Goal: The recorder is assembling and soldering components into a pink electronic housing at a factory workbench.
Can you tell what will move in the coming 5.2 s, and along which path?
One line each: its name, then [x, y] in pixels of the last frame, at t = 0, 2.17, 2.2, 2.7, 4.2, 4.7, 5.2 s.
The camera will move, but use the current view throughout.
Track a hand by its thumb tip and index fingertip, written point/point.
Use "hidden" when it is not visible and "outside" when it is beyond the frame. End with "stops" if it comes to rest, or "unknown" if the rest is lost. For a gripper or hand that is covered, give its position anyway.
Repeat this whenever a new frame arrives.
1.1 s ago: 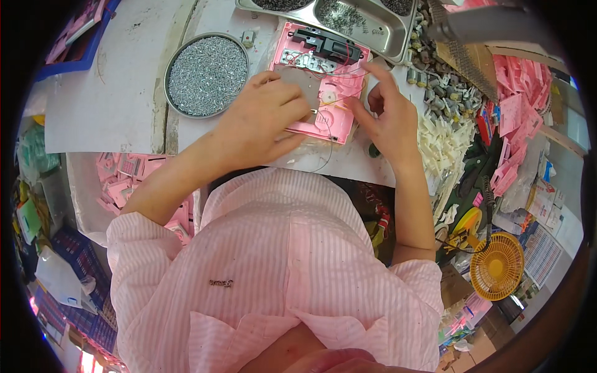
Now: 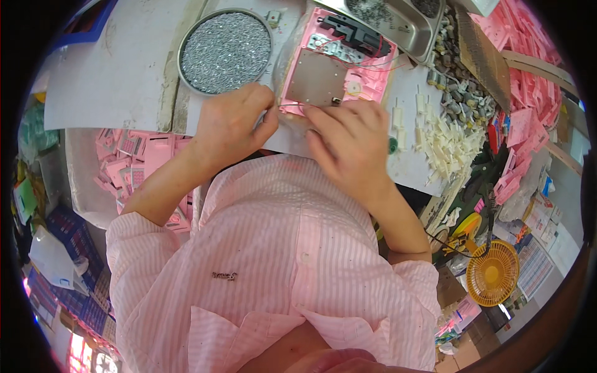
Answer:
small round speaker: hidden [370, 114] [362, 115] [347, 109] stops
white plastic latch: hidden hidden hidden hidden [380, 125] [421, 137] [420, 111]
small metal coil spring: hidden hidden hidden hidden hidden [416, 123] [406, 92]
long red and black wire pair: hidden [280, 146] [279, 148] [282, 146] [300, 148] stops
left hand: [273, 110]/[268, 107] [284, 120]/[284, 110] [285, 118]/[285, 109] [285, 117]/[287, 109] [342, 106]/[352, 114] [362, 98]/[358, 87] [351, 97]/[346, 88]
right hand: [310, 134]/[309, 114] [397, 107]/[406, 95] [370, 117]/[378, 104] [347, 118]/[355, 109] [372, 139]/[386, 117] [418, 144]/[414, 121] [414, 120]/[422, 103]

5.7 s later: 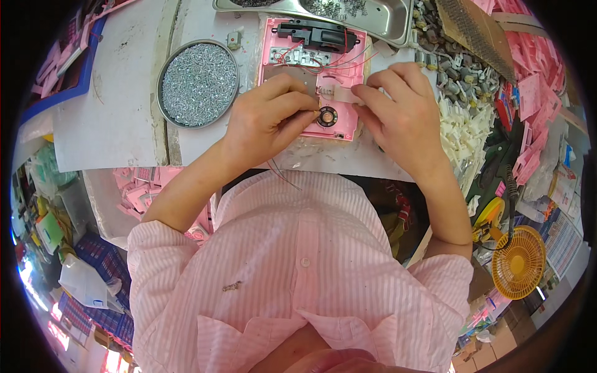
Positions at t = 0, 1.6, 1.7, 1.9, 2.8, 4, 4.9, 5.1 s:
small silver motor: hidden [405, 104] [409, 104] [439, 106] [409, 136] [362, 142] [343, 148] [345, 142]
left hand: [309, 112]/[314, 104] [389, 115]/[376, 108] [395, 117]/[378, 112] [438, 106]/[409, 120] [484, 52]/[480, 43] [338, 156]/[342, 130] [321, 146]/[324, 136] [324, 134]/[328, 124]
right hand: [363, 106]/[363, 93] [408, 115]/[414, 96] [411, 115]/[417, 96] [435, 118]/[447, 100] [408, 150]/[414, 129] [356, 157]/[363, 123] [340, 158]/[346, 139] [348, 150]/[355, 132]

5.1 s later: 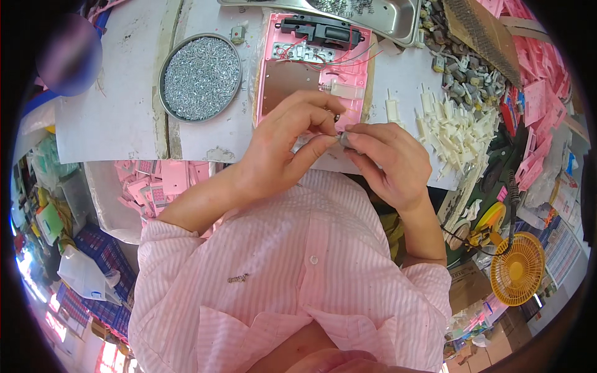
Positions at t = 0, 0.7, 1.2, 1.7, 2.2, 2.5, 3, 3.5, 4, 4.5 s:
small silver motor: [346, 140] [361, 69] [352, 64] stops
black soldering iron: hidden hidden hidden hidden hidden hidden hidden [510, 219] [480, 161] [389, 72]
thin red motor wires: [349, 62] [298, 53] [311, 38] [312, 36] [330, 42] hidden hidden hidden [344, 71] [342, 70]
left hand: [325, 131]/[329, 121] [298, 65]/[293, 60] [309, 56]/[303, 51] [310, 52]/[303, 46] [296, 57]/[285, 49] [280, 51]/[278, 27] [332, 67]/[337, 65] [333, 65]/[336, 59] [331, 69]/[332, 67] [336, 73]/[337, 71]
right hand: [349, 148]/[356, 130] [367, 82]/[372, 63] [360, 73]/[364, 59] [324, 66]/[324, 54] [323, 65]/[325, 55] [347, 73]/[347, 65] [430, 119]/[438, 110] [514, 213]/[510, 214] [483, 189]/[489, 162] [350, 74]/[369, 34]

